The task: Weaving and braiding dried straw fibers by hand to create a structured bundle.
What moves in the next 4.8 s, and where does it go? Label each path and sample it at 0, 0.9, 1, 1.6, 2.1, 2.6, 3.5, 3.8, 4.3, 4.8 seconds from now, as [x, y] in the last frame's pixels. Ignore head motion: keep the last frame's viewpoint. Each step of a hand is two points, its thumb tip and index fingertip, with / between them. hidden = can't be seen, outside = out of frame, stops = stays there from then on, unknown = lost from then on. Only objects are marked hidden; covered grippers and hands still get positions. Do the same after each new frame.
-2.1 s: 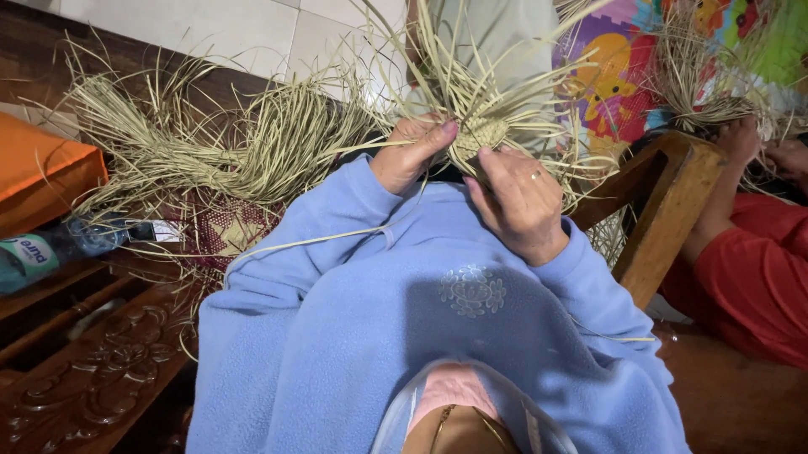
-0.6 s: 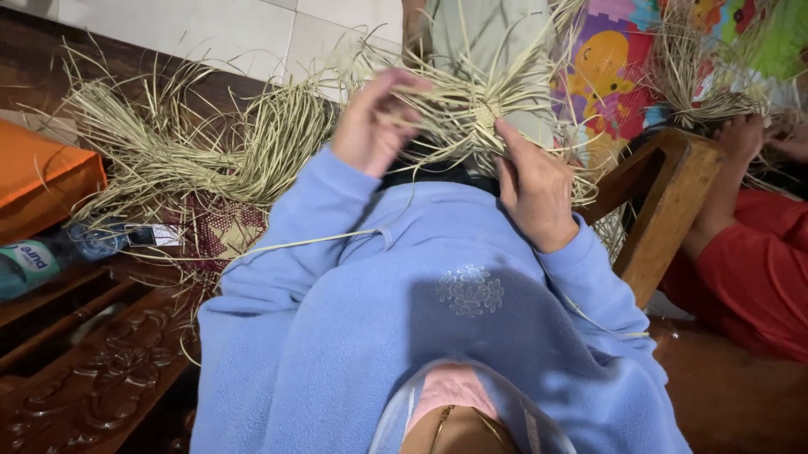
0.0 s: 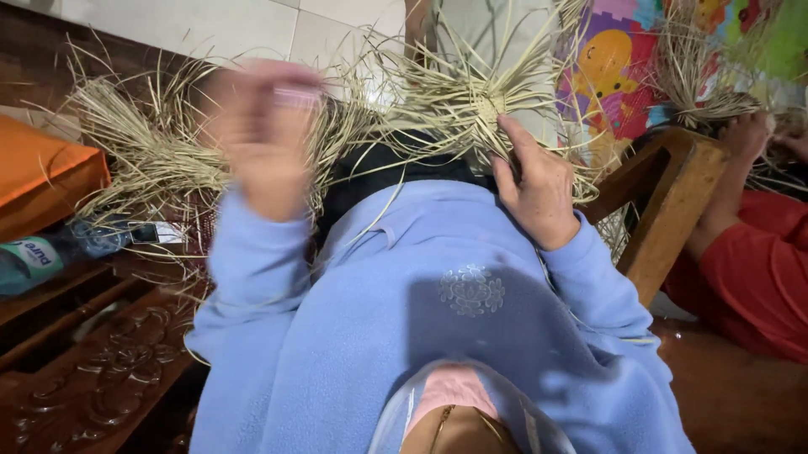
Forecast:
woven straw piece with radiating strands: [489, 107] [489, 116] [491, 116] [512, 108] [511, 106] [512, 107] [511, 109] [511, 111] [513, 117] [514, 118]
left hand: [305, 97]/[310, 81] [468, 127]/[474, 124] [471, 128]/[479, 123] [476, 116]/[487, 104] [479, 114]/[476, 114] [479, 127]/[480, 113] [484, 129]/[481, 126] [488, 126]/[487, 126] [498, 139]/[490, 139] [501, 142]/[494, 141]
right hand: [500, 158]/[506, 113] [480, 163]/[503, 124] [483, 163]/[500, 134] [501, 146]/[511, 139] [505, 147]/[512, 137] [504, 149]/[510, 140] [505, 144]/[504, 143] [500, 151]/[504, 146] [498, 152]/[507, 151] [516, 124]/[519, 123]

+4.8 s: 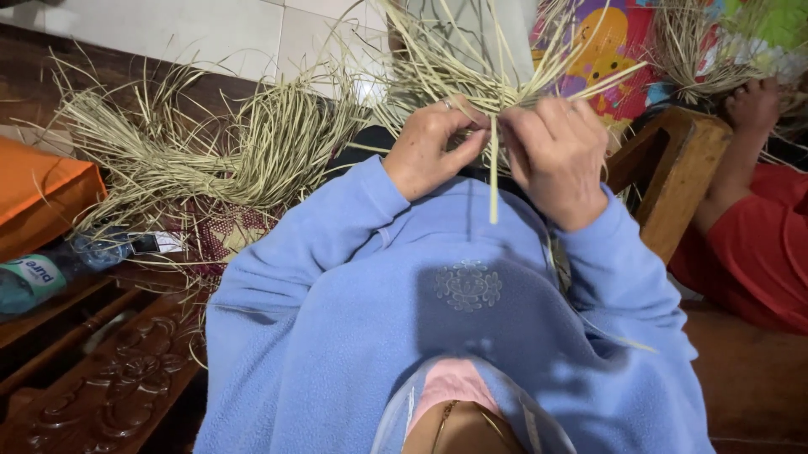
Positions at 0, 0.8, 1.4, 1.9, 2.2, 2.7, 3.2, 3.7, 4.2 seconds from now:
woven straw piece with radiating strands: [500, 111] [498, 122] [495, 119] [499, 124] [497, 129] [502, 132] [495, 140] [484, 129] [482, 130]
left hand: [488, 137]/[481, 135] [479, 137]/[479, 130] [482, 135]/[480, 129] [484, 134]/[482, 128] [479, 138]/[476, 137] [482, 143]/[479, 141] [470, 152]/[471, 148] [451, 135]/[459, 128] [455, 141]/[455, 145]
right hand: [501, 118]/[505, 117] [486, 152]/[498, 138] [490, 137]/[488, 123] [518, 133]/[522, 132] [449, 186]/[453, 183] [426, 184]/[425, 174] [405, 207]/[420, 213] [481, 157]/[488, 150] [474, 154]/[489, 150]

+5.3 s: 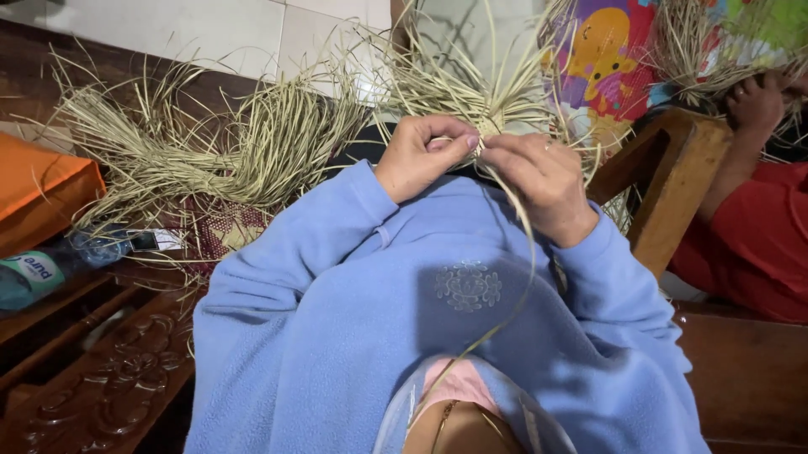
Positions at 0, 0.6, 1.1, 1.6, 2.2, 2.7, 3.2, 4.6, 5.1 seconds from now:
left hand: [470, 145]/[475, 142] [468, 145]/[464, 146] [486, 132]/[484, 121] [479, 142]/[478, 130] [471, 127]/[469, 117] [483, 131]/[477, 119] [481, 130]/[473, 115] [471, 146]/[468, 145] [467, 139]/[465, 145]
right hand: [491, 160]/[481, 151] [509, 124]/[517, 114] [472, 153]/[481, 150] [451, 169]/[458, 125] [536, 124]/[545, 110] [484, 137]/[486, 134] [488, 128]/[478, 113] [439, 195]/[424, 190] [460, 192]/[454, 184]

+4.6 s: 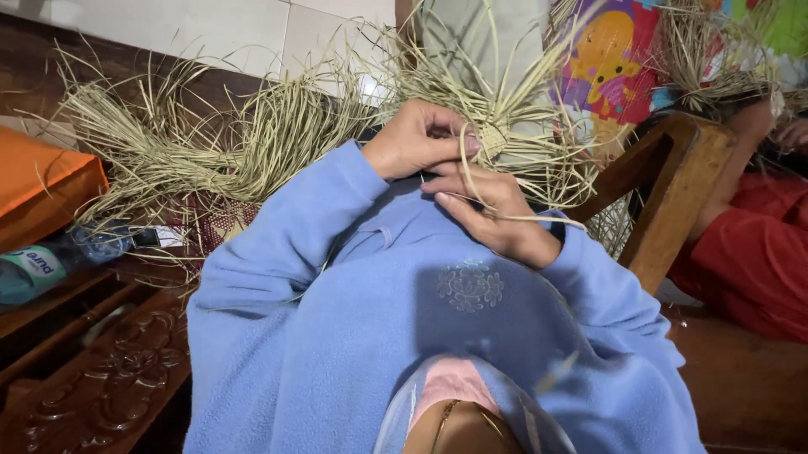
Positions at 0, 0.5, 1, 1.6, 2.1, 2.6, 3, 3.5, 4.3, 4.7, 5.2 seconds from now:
woven straw piece with radiating strands: [491, 137] [490, 134] [495, 126] [496, 118] [498, 121] [495, 124] stops
right hand: [443, 194]/[427, 189] [464, 191]/[458, 183] [465, 165]/[495, 162] [492, 142]/[499, 144] [497, 141]/[505, 138] [514, 134]/[516, 115] [490, 144]/[485, 135] [485, 127]/[484, 120] [491, 124]/[488, 126] [494, 116]/[486, 114] [460, 159]/[466, 144]

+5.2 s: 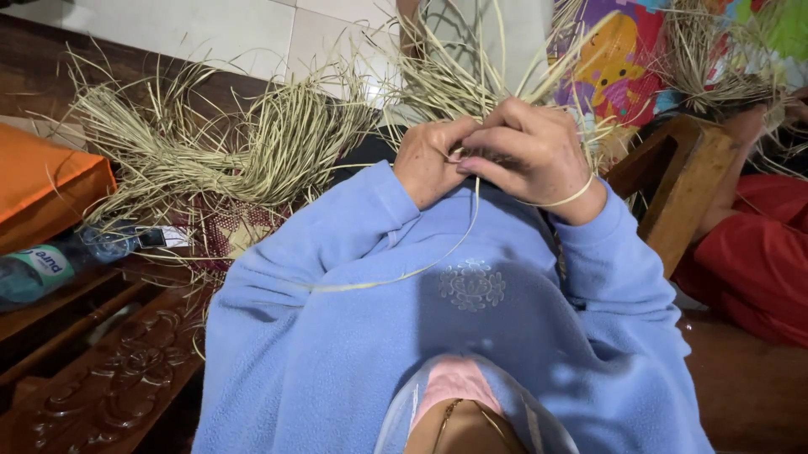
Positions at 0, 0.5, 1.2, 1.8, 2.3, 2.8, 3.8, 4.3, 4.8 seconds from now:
woven straw piece with radiating strands: [492, 126] [498, 128] [495, 138] [488, 143] [487, 143] [478, 134] stops
left hand: [476, 155]/[478, 144] [480, 134]/[483, 136] [471, 140]/[473, 143] [462, 140]/[451, 144] [445, 142]/[462, 145] [457, 134]/[465, 132] [470, 146]/[474, 152] [469, 139]/[460, 128] [465, 146]/[467, 138]
right hand: [463, 160]/[469, 145] [540, 117]/[536, 113] [492, 183]/[470, 176] [625, 198]/[583, 199] [528, 147]/[552, 117] [483, 137]/[478, 130] [488, 136]/[488, 131] [488, 140]/[487, 136] [483, 135]/[478, 128]

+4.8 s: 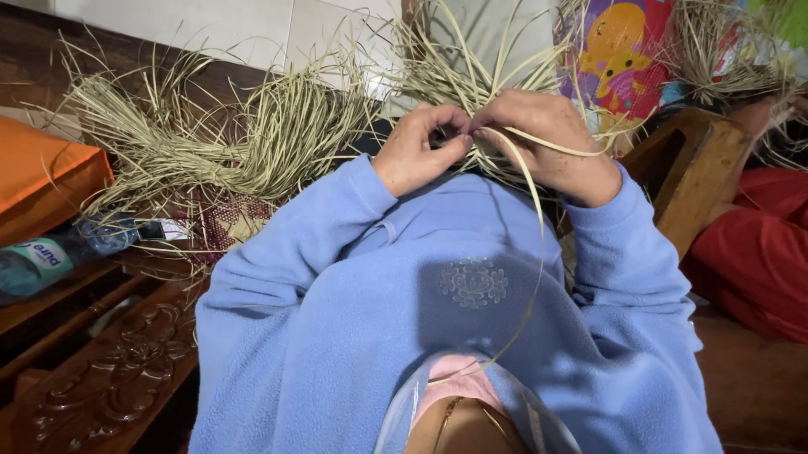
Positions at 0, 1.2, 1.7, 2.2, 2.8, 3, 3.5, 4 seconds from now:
left hand: [464, 144]/[467, 135] [472, 133]/[477, 129] [474, 126]/[468, 118] [478, 125]/[470, 110] [478, 132]/[460, 120] [481, 135]/[458, 122] [482, 144]/[470, 136] [487, 144]/[480, 139]
right hand: [482, 132]/[477, 126] [504, 141]/[502, 144] [512, 149]/[494, 143] [484, 133]/[476, 110] [481, 136]/[474, 118] [484, 139]/[477, 124] [484, 152]/[490, 141] [482, 160]/[485, 160]

